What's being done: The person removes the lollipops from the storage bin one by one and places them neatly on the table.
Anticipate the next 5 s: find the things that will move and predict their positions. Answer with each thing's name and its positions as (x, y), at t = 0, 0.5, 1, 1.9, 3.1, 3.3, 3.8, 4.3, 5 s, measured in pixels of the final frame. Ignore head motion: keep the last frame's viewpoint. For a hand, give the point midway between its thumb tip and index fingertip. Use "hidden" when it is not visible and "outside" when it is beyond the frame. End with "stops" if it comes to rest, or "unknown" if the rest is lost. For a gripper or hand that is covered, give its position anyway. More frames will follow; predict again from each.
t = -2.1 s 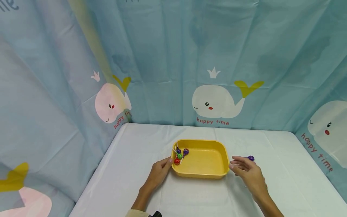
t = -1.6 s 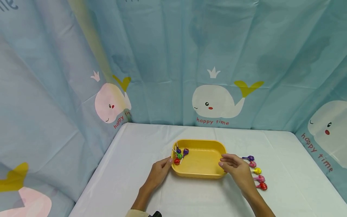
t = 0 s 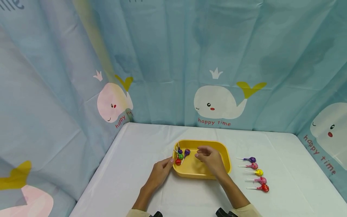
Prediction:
purple lollipop: (187, 153) (187, 153) (187, 153) (187, 154) (193, 158) (195, 157) (200, 156) (207, 154) (220, 154)
right hand: (193, 152) (189, 152) (187, 151) (184, 154) (189, 157) (192, 158) (198, 156) (206, 154) (219, 152)

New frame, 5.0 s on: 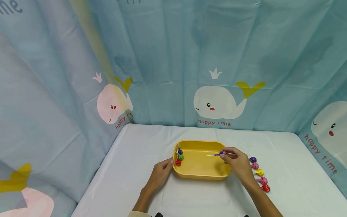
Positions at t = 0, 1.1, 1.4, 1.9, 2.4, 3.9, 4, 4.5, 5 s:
purple lollipop: (220, 154) (247, 157) (257, 158) (268, 161) (273, 162) stops
right hand: (219, 153) (248, 156) (258, 157) (270, 160) (276, 163) (274, 155) (271, 155) (254, 151) (240, 148)

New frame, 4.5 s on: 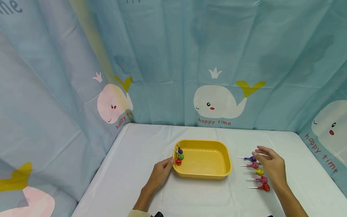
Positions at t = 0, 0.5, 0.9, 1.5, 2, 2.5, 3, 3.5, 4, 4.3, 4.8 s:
right hand: (254, 150) (240, 147) (229, 147) (214, 148) (202, 149) (192, 150) (186, 152) (181, 154) (178, 155) (177, 156) (177, 158)

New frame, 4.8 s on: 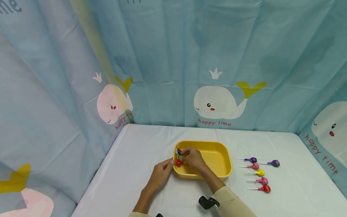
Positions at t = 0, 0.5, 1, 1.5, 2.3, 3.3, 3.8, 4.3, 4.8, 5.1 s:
green lollipop: (179, 157) (180, 156) (183, 156) (191, 156) (202, 156) (224, 156) (236, 158) (252, 161) (267, 164) (273, 166)
right hand: (177, 159) (178, 159) (180, 159) (187, 157) (199, 156) (222, 154) (235, 156) (251, 161) (267, 163) (274, 165)

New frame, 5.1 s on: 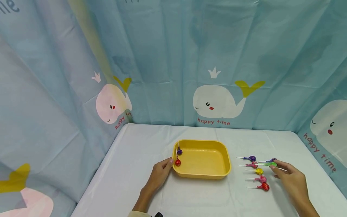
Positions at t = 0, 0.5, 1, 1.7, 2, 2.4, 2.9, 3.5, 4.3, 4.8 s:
green lollipop: (272, 165) (278, 167) (278, 169) stops
right hand: (272, 163) (280, 167) (282, 171) (282, 170) (282, 167) (276, 160) (260, 157) (241, 154) (226, 154) (215, 153)

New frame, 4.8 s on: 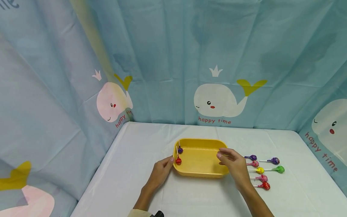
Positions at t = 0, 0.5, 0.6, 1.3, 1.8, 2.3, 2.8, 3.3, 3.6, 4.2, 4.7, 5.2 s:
dark purple lollipop: (180, 150) (180, 150) (180, 150) (180, 150) (180, 150) (180, 150) (180, 150) (179, 149) (180, 149) (180, 149) (186, 148) (193, 150)
right hand: (216, 152) (205, 152) (203, 152) (188, 150) (184, 150) (181, 150) (178, 150) (177, 151) (177, 152) (177, 152) (181, 152) (188, 152)

